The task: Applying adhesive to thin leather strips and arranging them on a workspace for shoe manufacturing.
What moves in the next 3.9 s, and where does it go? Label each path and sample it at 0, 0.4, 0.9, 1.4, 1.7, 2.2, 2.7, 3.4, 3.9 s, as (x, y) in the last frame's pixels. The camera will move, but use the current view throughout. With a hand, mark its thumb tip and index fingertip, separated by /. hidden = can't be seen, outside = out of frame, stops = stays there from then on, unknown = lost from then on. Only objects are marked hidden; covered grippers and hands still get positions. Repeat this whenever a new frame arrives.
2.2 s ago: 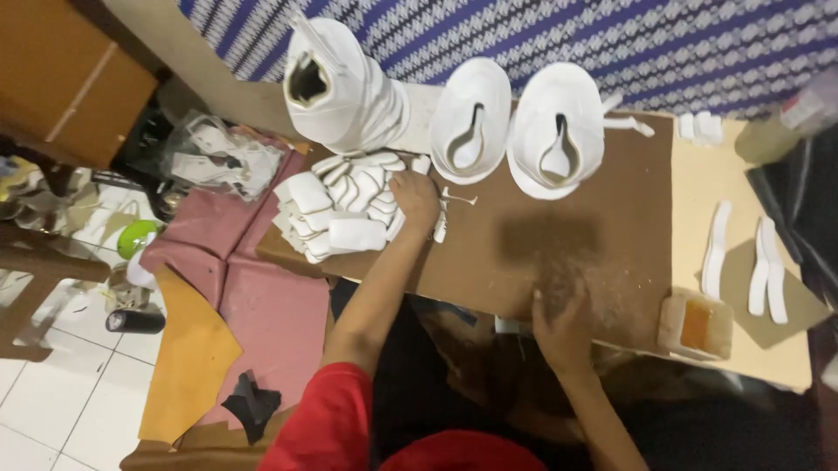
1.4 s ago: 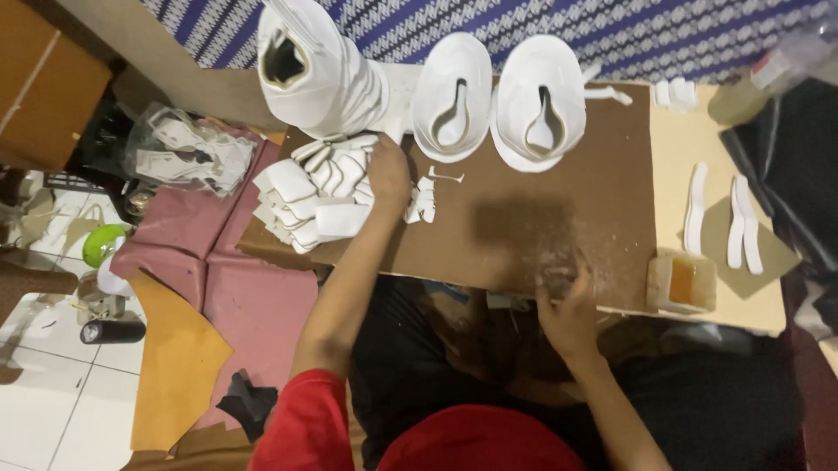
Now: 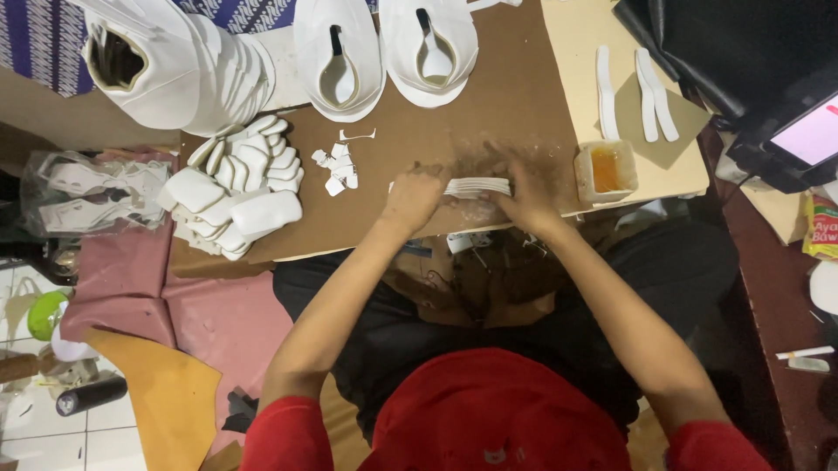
stack of thin white leather strips: (461, 187) (461, 186) (471, 186) (466, 188) (462, 188) (465, 185) (470, 187) (454, 184) (440, 193)
left hand: (448, 192)/(446, 180) (460, 201)/(448, 183) (452, 196)/(450, 180) (431, 195)/(416, 175) (435, 194)/(433, 179) (428, 203)/(434, 188) (429, 200)/(438, 185) (417, 204)/(422, 190) (405, 217)/(407, 183)
right hand: (481, 196)/(487, 143) (492, 198)/(490, 172) (492, 188)/(504, 169) (502, 181)/(522, 149) (496, 177)/(503, 157) (506, 191)/(501, 167) (511, 199)/(499, 167) (510, 194)/(489, 166) (485, 198)/(466, 169)

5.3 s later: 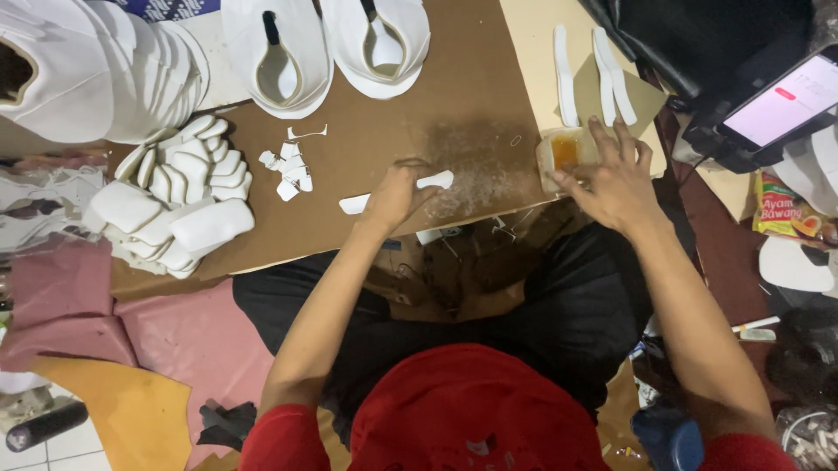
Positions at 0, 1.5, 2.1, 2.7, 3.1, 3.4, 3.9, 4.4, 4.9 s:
stack of thin white leather strips: (397, 192) (393, 197) (393, 197) (393, 197) (393, 197) (393, 197) (394, 189) (396, 194) (445, 194)
thin white leather strip: hidden (438, 320) (440, 318) (444, 332) (450, 266) (386, 230) (325, 191) (324, 189) (375, 151)
left hand: (438, 186)/(437, 174) (467, 276)/(480, 260) (463, 276)/(473, 258) (468, 294)/(476, 278) (427, 223)/(434, 227) (381, 215)/(381, 216) (319, 167)/(319, 172) (315, 169)/(315, 173) (368, 136)/(366, 138)
right hand: (555, 178)/(568, 177) (507, 276)/(479, 251) (507, 287)/(469, 259) (532, 231)/(494, 209) (446, 260)/(498, 198) (419, 229)/(451, 183) (437, 194)/(431, 166) (437, 198)/(421, 179) (484, 202)/(467, 174)

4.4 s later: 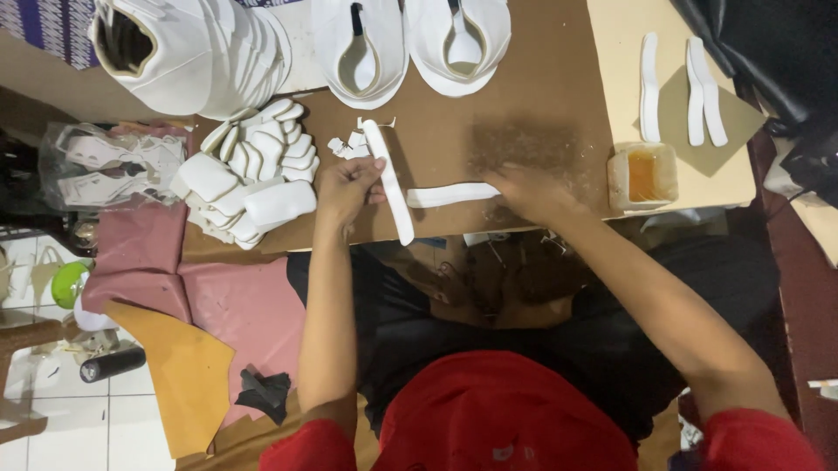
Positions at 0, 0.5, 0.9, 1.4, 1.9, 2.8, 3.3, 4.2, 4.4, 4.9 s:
stack of thin white leather strips: (458, 194) (509, 200) (509, 202) (522, 204) (523, 213) stops
thin white leather strip: (390, 182) (439, 148) stops
thin white leather strip: hidden hidden hidden hidden hidden hidden hidden (534, 194) (542, 198) (491, 167)
left hand: (384, 161)/(383, 165) (434, 133)/(432, 135) (437, 132)/(427, 138) (515, 209)/(519, 193) (515, 215)/(523, 203) (504, 213)/(509, 201) (553, 223)/(553, 196) (577, 194)/(579, 174) (584, 194)/(587, 170) (520, 151)/(521, 144)
right hand: (498, 202)/(484, 181) (547, 211)/(533, 182) (548, 212)/(537, 188) (560, 210)/(540, 184) (558, 226)/(545, 196) (555, 223)/(539, 192) (614, 209)/(642, 168) (657, 219)/(674, 206) (658, 219)/(676, 207) (672, 211)/(687, 202)

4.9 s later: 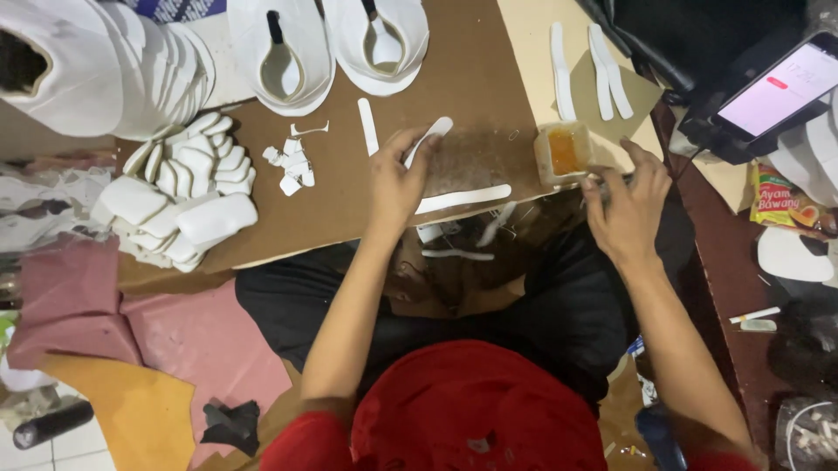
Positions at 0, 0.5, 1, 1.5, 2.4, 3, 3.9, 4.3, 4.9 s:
thin white leather strip: (412, 154) (441, 227) (453, 238) (449, 250) (417, 162) (393, 141) (386, 146) (374, 142) (374, 142)
left hand: (436, 136)/(438, 129) (462, 205)/(464, 200) (461, 228)/(467, 212) (464, 234)/(468, 219) (393, 119)/(392, 117) (376, 107)/(369, 116) (366, 95)/(360, 108) (430, 212)/(426, 230) (461, 258)/(450, 241)
right hand: (584, 179)/(597, 170) (569, 215)/(576, 201) (502, 228)/(472, 209) (495, 247)/(458, 233) (414, 183)/(451, 120) (396, 148)/(418, 122) (407, 144)/(428, 115) (470, 221)/(484, 208) (475, 260)/(475, 252)

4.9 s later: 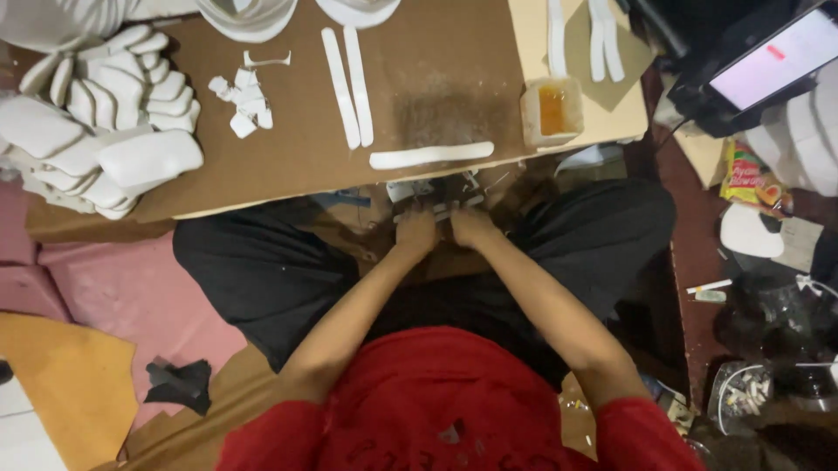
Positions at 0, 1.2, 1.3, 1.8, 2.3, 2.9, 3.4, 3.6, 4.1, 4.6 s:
thin white leather strip: (439, 209) (439, 209) (439, 209) hidden hidden hidden (414, 235) (406, 223) (412, 178) (371, 194)
thin white leather strip: (445, 216) (445, 216) (445, 216) hidden hidden hidden (418, 239) (409, 228) (454, 138) (462, 169)
left hand: (439, 226)/(427, 208) (431, 232)/(426, 207) (432, 233)/(426, 210) (420, 229)/(420, 206) (419, 233)/(422, 219) (425, 236)/(425, 232) (409, 241)/(411, 233) (383, 231)/(389, 225) (369, 199)/(383, 190) (369, 177)/(394, 191)
right hand: (454, 229)/(454, 220) (454, 225)/(452, 213) (453, 231)/(450, 221) (436, 223)/(430, 197) (415, 217)/(421, 208) (425, 215)/(422, 209) (431, 246)/(436, 244) (435, 238)/(434, 223) (483, 153)/(469, 108) (482, 194)/(531, 111)

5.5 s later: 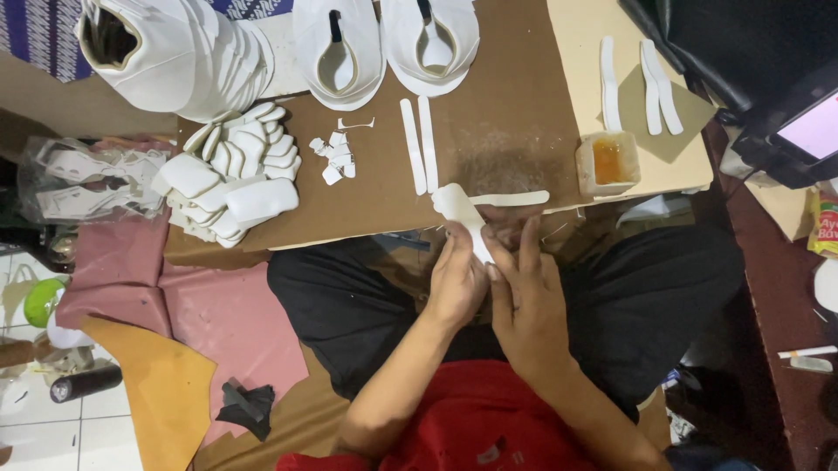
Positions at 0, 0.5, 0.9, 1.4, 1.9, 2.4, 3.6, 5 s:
stack of thin white leather strips: (492, 200) (492, 200) (492, 200) (492, 200) (502, 199) (496, 205) (478, 267) (464, 303)
thin white leather strip: (466, 235) (465, 259) (493, 265) (501, 211) hidden hidden hidden hidden
thin white leather strip: (477, 233) (468, 257) (496, 261) (506, 207) hidden hidden hidden hidden
left hand: (448, 223)/(487, 214) (445, 223)/(474, 262) (493, 275)/(488, 282) (488, 213)/(487, 207) (490, 200)/(483, 194) (489, 214)/(490, 193) (479, 216)/(500, 231) (502, 271)/(501, 253)
right hand: (496, 266)/(532, 218) (488, 273)/(536, 218) (521, 255)/(554, 201) (535, 211)/(548, 179) (529, 196)/(544, 167) (527, 202)/(529, 184) (580, 172)/(591, 185) (553, 274)/(531, 251)

